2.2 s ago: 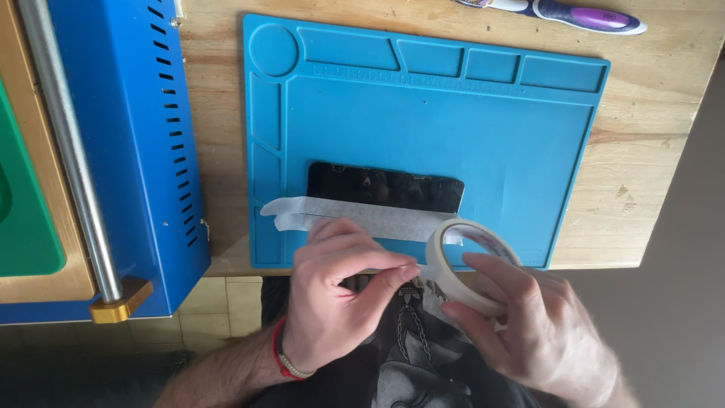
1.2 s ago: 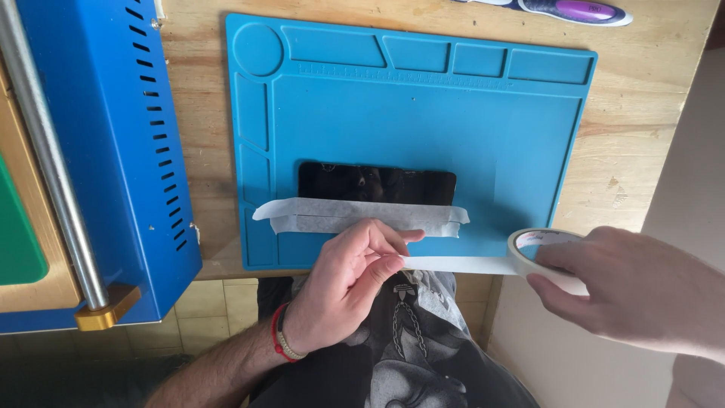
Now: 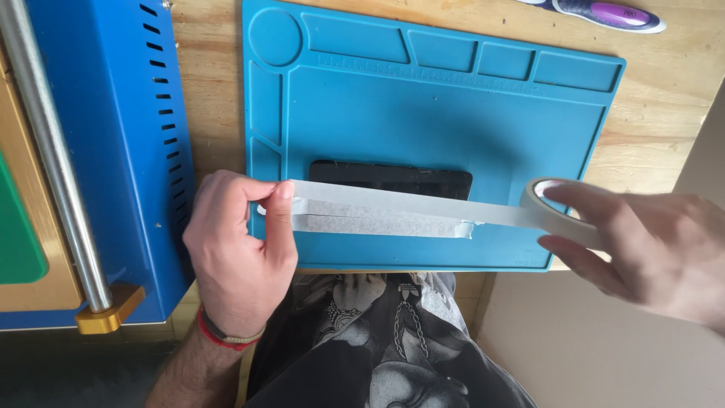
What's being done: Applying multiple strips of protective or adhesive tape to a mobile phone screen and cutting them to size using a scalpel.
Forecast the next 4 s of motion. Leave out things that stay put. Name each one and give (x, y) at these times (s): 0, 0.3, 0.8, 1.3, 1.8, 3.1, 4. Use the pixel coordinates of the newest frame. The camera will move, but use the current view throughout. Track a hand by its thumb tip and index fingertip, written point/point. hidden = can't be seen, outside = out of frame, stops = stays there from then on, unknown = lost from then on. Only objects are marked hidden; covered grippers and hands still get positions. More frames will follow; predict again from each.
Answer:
white masking tape roll: (572, 213) (592, 222) (561, 221) (544, 208) (541, 207) (536, 206) (526, 200)
left hand: (282, 182)/(271, 202) (287, 188)/(274, 208) (288, 185)/(274, 200) (284, 183)/(270, 197) (287, 180)/(274, 193) (288, 180)/(277, 191) (385, 224)/(337, 165)
right hand: (556, 237)/(557, 189) (622, 228)/(554, 232) (600, 224)/(522, 220) (577, 226)/(513, 210) (581, 230)/(513, 211) (579, 232)/(510, 203) (579, 221)/(468, 193)

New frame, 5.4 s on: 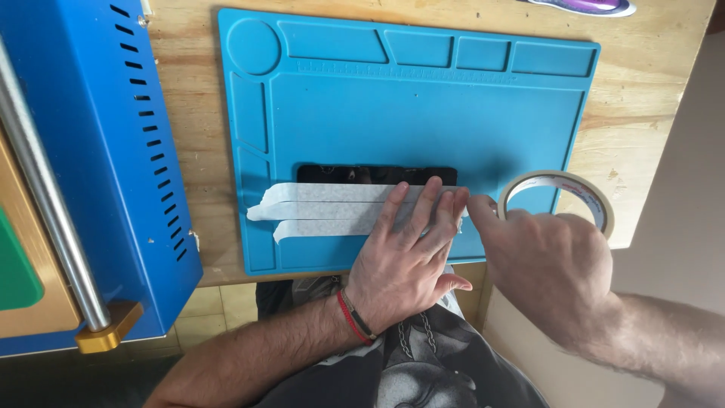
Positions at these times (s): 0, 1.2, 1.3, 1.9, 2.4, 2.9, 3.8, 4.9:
white masking tape roll: (555, 202) (524, 242) (527, 240) (525, 229) (566, 187) (568, 172) (558, 179) (556, 179)
left hand: (471, 286)/(463, 197) (496, 310)/(466, 223) (496, 295)/(473, 222) (365, 248)/(359, 243) (264, 154)/(274, 155) (264, 195)/(275, 192) (277, 161)/(265, 184) (283, 177)/(266, 191)
right hand: (519, 224)/(483, 204) (487, 284)/(476, 254) (496, 268)/(473, 242) (488, 279)/(491, 255) (569, 185)/(537, 189) (568, 166)/(502, 177) (558, 201)/(495, 185) (557, 205)/(494, 183)

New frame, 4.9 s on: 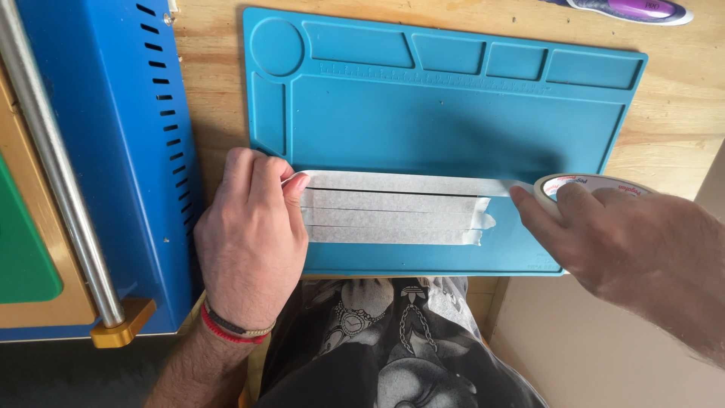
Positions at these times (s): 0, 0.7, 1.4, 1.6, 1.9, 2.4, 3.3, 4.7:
white masking tape roll: (589, 190) (639, 199) (666, 199) (650, 203) (627, 195) (601, 196) (594, 196) (592, 197)
left hand: (303, 172)/(286, 186) (358, 191)/(288, 183) (307, 221)/(273, 190) (293, 169)/(277, 187) (294, 177)/(285, 186) (282, 171)/(277, 181) stops
right hand: (588, 218)/(521, 190) (617, 213)/(546, 187) (668, 208)/(580, 184) (639, 208)/(565, 189) (617, 184)/(559, 180) (611, 214)/(532, 196) (600, 216)/(527, 191) (587, 216)/(521, 190)

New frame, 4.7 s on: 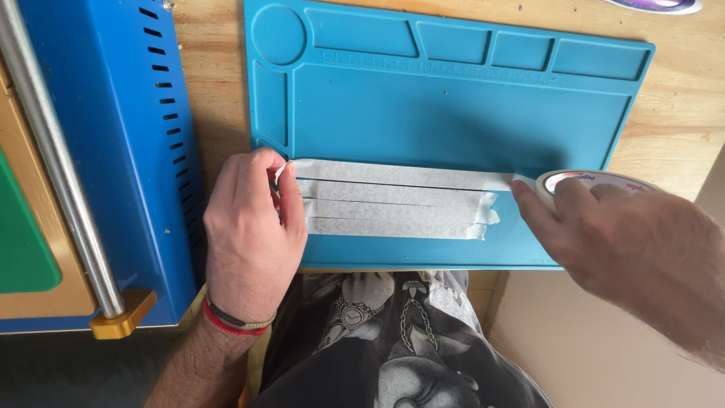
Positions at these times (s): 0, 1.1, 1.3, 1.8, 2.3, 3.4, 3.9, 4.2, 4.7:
white masking tape roll: (595, 188) (609, 187) (607, 188) (638, 182) (638, 182) hidden (561, 221) (582, 188) (636, 169)
phone screen assembly: (398, 201) (398, 201) (398, 201) (398, 201) (398, 201) (398, 201) (398, 201) (398, 201) (414, 199)
left hand: (282, 166)/(282, 171) (437, 259)/(399, 168) (398, 253)/(351, 167) (490, 262)/(454, 189) (458, 271)/(421, 176) (503, 263)/(492, 187) (501, 249)/(514, 182) (414, 236)/(423, 181) (422, 235)/(416, 176)
right hand: (590, 208)/(523, 182) (592, 212)/(477, 179) (595, 209)/(477, 180) (465, 205)/(460, 161) (499, 211)/(515, 189) (523, 175)/(514, 182) (511, 216)/(567, 190) (542, 168)/(611, 124) (442, 193)/(461, 170)

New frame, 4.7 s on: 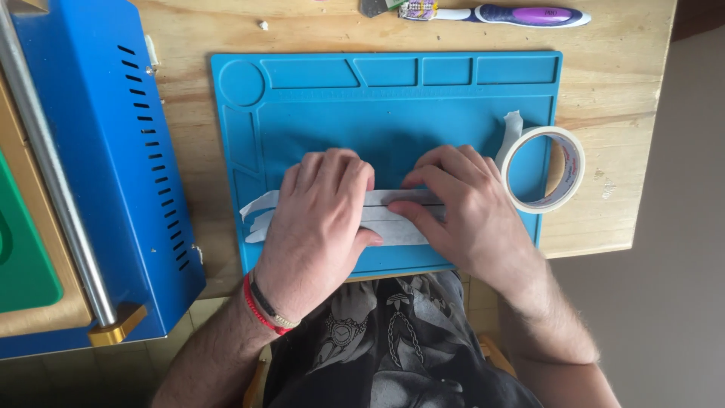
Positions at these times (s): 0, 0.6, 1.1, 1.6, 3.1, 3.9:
phone screen assembly: (377, 215) (377, 224) (400, 224) (406, 211) (380, 191) (374, 194)
left hand: (385, 246)/(364, 193) (392, 211)/(377, 230) (413, 257)/(415, 254) (396, 241)/(411, 226) (381, 298)/(362, 235) (395, 219)/(394, 163)
right hand: (393, 206)/(407, 184) (425, 211)/(423, 205) (477, 260)/(473, 259) (481, 236)/(467, 222) (441, 246)/(450, 192) (536, 120)/(544, 142)

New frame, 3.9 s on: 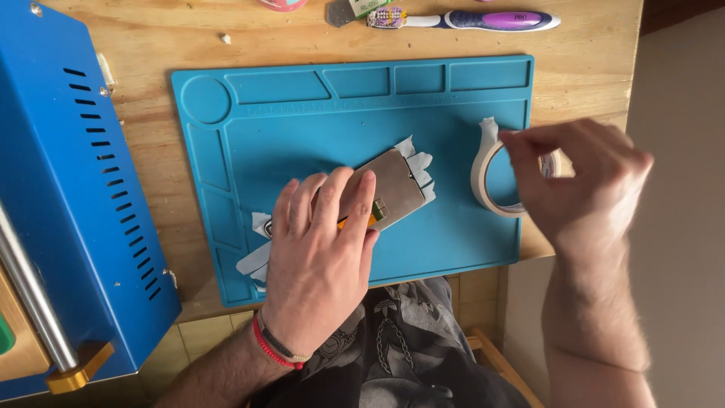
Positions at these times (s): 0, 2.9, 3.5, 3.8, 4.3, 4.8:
thin metal scalpel: hidden hidden (513, 245) (523, 280) (447, 211) (445, 199)
left hand: (374, 230)/(369, 175) (381, 231)/(383, 180) (455, 204)/(458, 211) (457, 241)/(443, 233) (414, 192)/(404, 157) (420, 195)/(404, 158)

